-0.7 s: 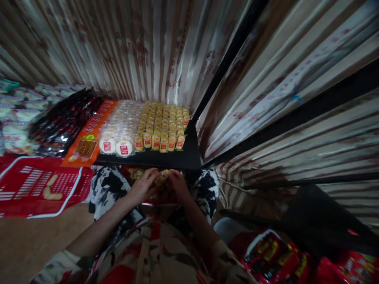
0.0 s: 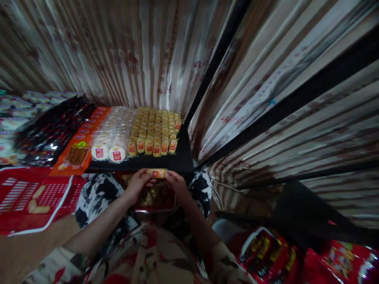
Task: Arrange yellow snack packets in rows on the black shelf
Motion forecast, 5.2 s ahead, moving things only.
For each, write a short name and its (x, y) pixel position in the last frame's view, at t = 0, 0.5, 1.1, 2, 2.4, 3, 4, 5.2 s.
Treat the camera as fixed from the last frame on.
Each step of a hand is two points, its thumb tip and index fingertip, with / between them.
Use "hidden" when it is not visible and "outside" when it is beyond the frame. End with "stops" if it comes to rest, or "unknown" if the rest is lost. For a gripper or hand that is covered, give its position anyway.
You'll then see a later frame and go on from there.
yellow snack packet: (158, 174) (169, 162) (187, 129) (180, 127) stops
left hand: (155, 174)/(153, 174) (169, 171)/(168, 170) (182, 149)/(185, 141) (182, 139)/(183, 132) (182, 140)/(183, 133) (184, 148)/(189, 143) (153, 206)/(159, 205) (151, 184)/(149, 181)
right hand: (165, 175)/(163, 173) (171, 167)/(173, 158) (189, 133)/(190, 128) (180, 132)/(182, 127) unknown

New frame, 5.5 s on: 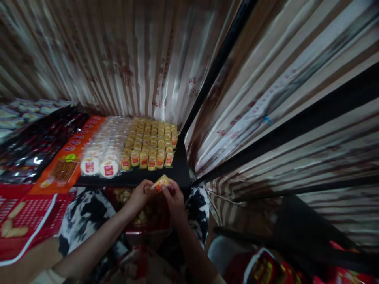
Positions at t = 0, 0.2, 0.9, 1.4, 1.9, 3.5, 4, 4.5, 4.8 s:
yellow snack packet: (161, 184) (169, 174) (179, 144) (176, 144) hidden (174, 143) stops
left hand: (159, 190)/(154, 189) (166, 181)/(164, 179) (174, 168)/(177, 161) (175, 169)/(178, 163) (176, 176)/(180, 168) (139, 192)/(140, 192) unknown
right hand: (164, 186)/(165, 180) (172, 175)/(175, 167) (181, 146)/(183, 141) (178, 147)/(181, 141) unknown

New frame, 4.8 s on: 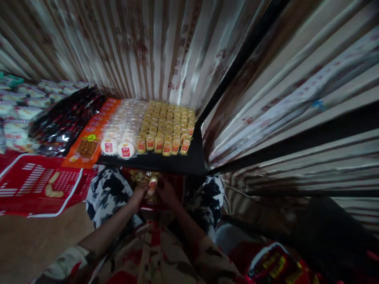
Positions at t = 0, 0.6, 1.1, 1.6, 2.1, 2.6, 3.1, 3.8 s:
yellow snack packet: (152, 185) (159, 179) (185, 167) (208, 137) (195, 136) (191, 135) stops
left hand: (150, 188)/(150, 186) (161, 185)/(164, 182) (191, 161)/(188, 154) (191, 151)/(194, 150) (189, 151)/(191, 151) (187, 152)/(191, 154) (185, 156)/(190, 159) (163, 183)/(167, 189)
right hand: (156, 187)/(158, 178) (160, 191)/(162, 173) (187, 168)/(186, 164) (207, 142)/(211, 136) (196, 138)/(198, 135) (192, 139)/(192, 134) (192, 139)/(192, 135) (193, 149)/(196, 142)

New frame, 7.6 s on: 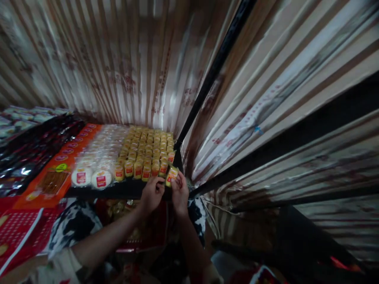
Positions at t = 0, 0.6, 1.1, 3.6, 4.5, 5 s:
yellow snack packet: (172, 176) (172, 163) stops
yellow snack packet: hidden hidden hidden hidden (132, 215) (148, 204)
left hand: (164, 187)/(165, 183) (176, 175)/(174, 171) (173, 175)/(172, 172) (129, 209)/(134, 206) (131, 222)/(131, 213) (142, 212)/(142, 204)
right hand: (173, 179)/(177, 172) (174, 164)/(176, 159) (172, 165)/(172, 160) unknown

